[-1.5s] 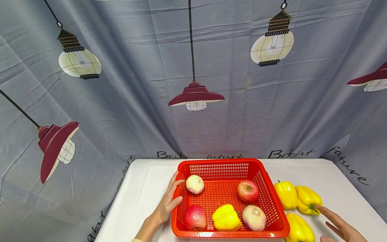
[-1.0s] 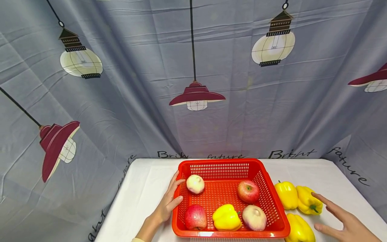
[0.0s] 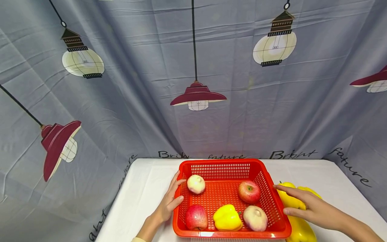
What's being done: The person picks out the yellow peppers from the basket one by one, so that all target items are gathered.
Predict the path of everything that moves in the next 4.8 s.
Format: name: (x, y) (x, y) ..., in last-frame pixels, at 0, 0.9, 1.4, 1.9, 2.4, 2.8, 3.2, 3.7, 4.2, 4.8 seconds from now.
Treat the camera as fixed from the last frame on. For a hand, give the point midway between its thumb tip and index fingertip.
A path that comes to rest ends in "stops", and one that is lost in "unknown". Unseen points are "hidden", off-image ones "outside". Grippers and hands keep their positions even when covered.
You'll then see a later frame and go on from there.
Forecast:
yellow bell pepper: (227, 218) (227, 218) (227, 218) (227, 218) (227, 218) (227, 218) (227, 218) (227, 215) (223, 209) (228, 202)
right hand: (283, 199) (258, 196) (245, 197) (234, 203) (228, 208) (225, 211) (226, 220) (227, 220) (222, 212) (228, 201)

